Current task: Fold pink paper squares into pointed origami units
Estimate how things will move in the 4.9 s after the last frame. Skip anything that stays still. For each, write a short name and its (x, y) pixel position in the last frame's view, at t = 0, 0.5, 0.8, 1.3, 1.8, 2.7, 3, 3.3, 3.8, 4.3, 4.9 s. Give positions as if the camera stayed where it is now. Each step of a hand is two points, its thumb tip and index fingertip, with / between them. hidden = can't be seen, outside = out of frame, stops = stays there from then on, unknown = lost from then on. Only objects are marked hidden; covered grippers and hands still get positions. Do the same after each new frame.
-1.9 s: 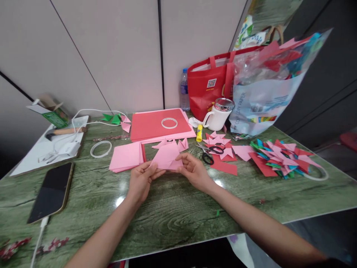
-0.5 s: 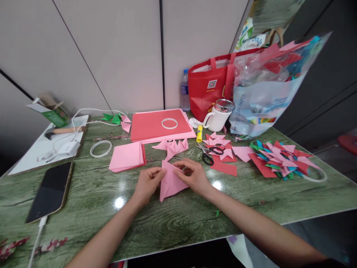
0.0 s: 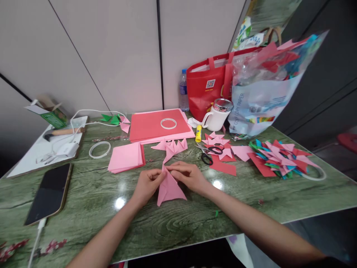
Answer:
pink origami paper sheet: (170, 188) (173, 193) (171, 198) (171, 197) (167, 202) (171, 200) (171, 200) (171, 198) stops
left hand: (168, 173)/(170, 179) (171, 178)/(171, 187) (173, 179)/(170, 191) (172, 175)/(163, 190) (173, 176)/(160, 189) (175, 179)/(171, 191) (175, 180)/(170, 191) (177, 180)/(174, 189) (178, 185)/(178, 187) (176, 180)/(177, 193) (178, 191)/(181, 192)
right hand: (172, 172)/(164, 168) (172, 174)/(168, 173) (171, 179)/(168, 177) (170, 178)/(167, 175) (169, 183)/(169, 180) (172, 173)/(170, 176) (171, 173)/(170, 177) (170, 172)/(171, 176) (171, 171)/(171, 172) (171, 178)/(169, 175) (172, 181)/(169, 175)

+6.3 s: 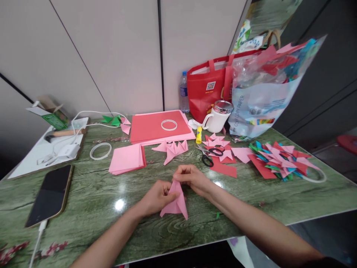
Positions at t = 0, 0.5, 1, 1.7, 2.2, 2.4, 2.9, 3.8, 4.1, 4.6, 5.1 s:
pink origami paper sheet: (176, 202) (177, 198) (174, 191) (174, 189) (174, 191) (174, 192) (163, 182) (169, 185) (169, 183) (166, 181) (169, 187)
left hand: (184, 194)/(182, 202) (183, 190)/(177, 201) (166, 171)/(166, 181) (169, 172)/(165, 180) (171, 172)/(165, 182) (170, 172)/(165, 182) (157, 164)/(153, 173) (167, 171)/(164, 176) (171, 174)/(165, 182) (169, 172)/(166, 178) (173, 182)/(167, 184)
right hand: (173, 177)/(177, 178) (171, 172)/(176, 180) (168, 177)/(170, 183) (168, 175)/(171, 188) (169, 178)/(181, 188) (169, 178)/(180, 188) (170, 175)/(172, 184) (169, 177)/(173, 180) (170, 177)/(175, 179) (173, 176)/(171, 178) (173, 181)/(172, 183)

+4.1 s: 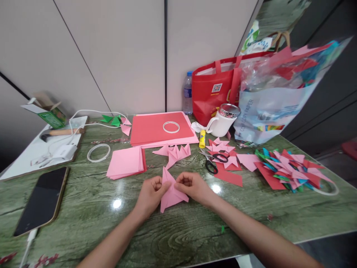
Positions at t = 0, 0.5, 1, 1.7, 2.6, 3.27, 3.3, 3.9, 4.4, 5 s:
pink origami paper sheet: (171, 192) (169, 190) (171, 197) (170, 196) (174, 190) (174, 185) (174, 185) (176, 181) stops
left hand: (173, 183)/(167, 190) (171, 181)/(168, 186) (176, 191)/(170, 193) (178, 197)/(172, 196) (178, 213)/(182, 195) (182, 194)/(176, 192) (183, 195)/(177, 193) (179, 195)/(183, 189) (181, 194)/(182, 189) (174, 183)/(181, 185)
right hand: (172, 185)/(177, 187) (176, 185)/(174, 187) (176, 190)/(174, 192) (177, 196)/(178, 195) (179, 194)/(183, 183) (175, 194)/(179, 190) (175, 194)/(179, 190) (177, 184)/(180, 185) (177, 182)/(181, 179) (180, 185)/(181, 185)

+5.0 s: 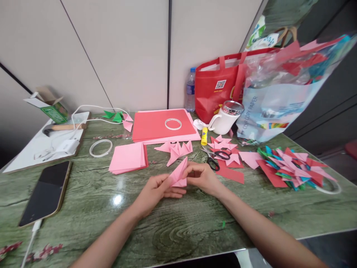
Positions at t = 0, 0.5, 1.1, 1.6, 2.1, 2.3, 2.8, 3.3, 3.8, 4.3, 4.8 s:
pink origami paper sheet: (179, 174) (179, 176) (176, 187) (177, 186) (178, 192) (179, 193) (177, 194) (177, 198) (177, 200) (177, 201) (177, 204)
left hand: (176, 178)/(183, 181) (180, 183)/(183, 184) (178, 182)/(176, 187) (179, 182)/(176, 189) (182, 186)/(181, 192) (180, 187)/(179, 198) (181, 187)/(180, 194) (182, 187)/(183, 189) (180, 185)/(182, 189) (181, 185)/(181, 193) (180, 186)/(180, 195)
right hand: (182, 180)/(183, 180) (182, 183)/(183, 183) (177, 189)/(179, 192) (181, 172)/(179, 169) (181, 177)/(180, 174) (180, 177)/(180, 174) (181, 176)/(179, 174) (180, 177)/(178, 177) (179, 178)/(179, 179) (180, 178)/(180, 180) (177, 182)/(179, 182)

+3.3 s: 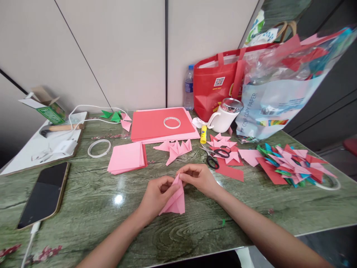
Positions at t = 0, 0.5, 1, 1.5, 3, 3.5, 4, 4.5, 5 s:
left hand: (181, 187)/(182, 188) (179, 184)/(181, 188) (180, 184)/(181, 192) (179, 185)/(179, 194) (180, 183)/(180, 192) (179, 182)/(178, 194) (183, 188)/(179, 190) (181, 183)/(174, 192) (181, 184)/(177, 190)
right hand: (179, 176)/(177, 176) (178, 177)/(178, 178) (179, 178)/(179, 179) (176, 181)/(178, 181) (177, 186)/(177, 179) (178, 190)/(184, 185) (176, 179)/(182, 183) (177, 183)/(181, 175) (178, 184)/(181, 179)

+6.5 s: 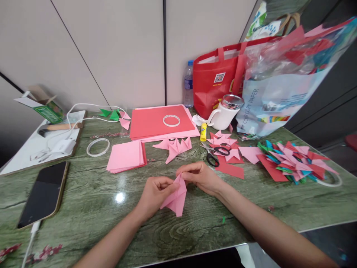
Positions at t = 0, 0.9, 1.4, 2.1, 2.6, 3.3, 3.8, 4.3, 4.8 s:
pink origami paper sheet: (177, 196) (177, 195) (176, 194) (174, 191) (175, 194) (172, 189) (172, 186) (175, 177) (177, 179)
left hand: (181, 185)/(180, 191) (181, 184)/(180, 190) (179, 183)/(179, 188) (177, 180)/(176, 186) (180, 183)/(176, 188) (180, 186)/(172, 179) (176, 180)/(176, 180) (183, 189)/(177, 181) (184, 191)/(180, 187)
right hand: (181, 176)/(178, 175) (181, 175)/(180, 173) (179, 174)/(179, 174) (175, 185)/(181, 183) (177, 191)/(184, 183) (180, 190)/(178, 186) (177, 186)/(180, 185) (178, 184)/(185, 177) (174, 183)/(179, 183)

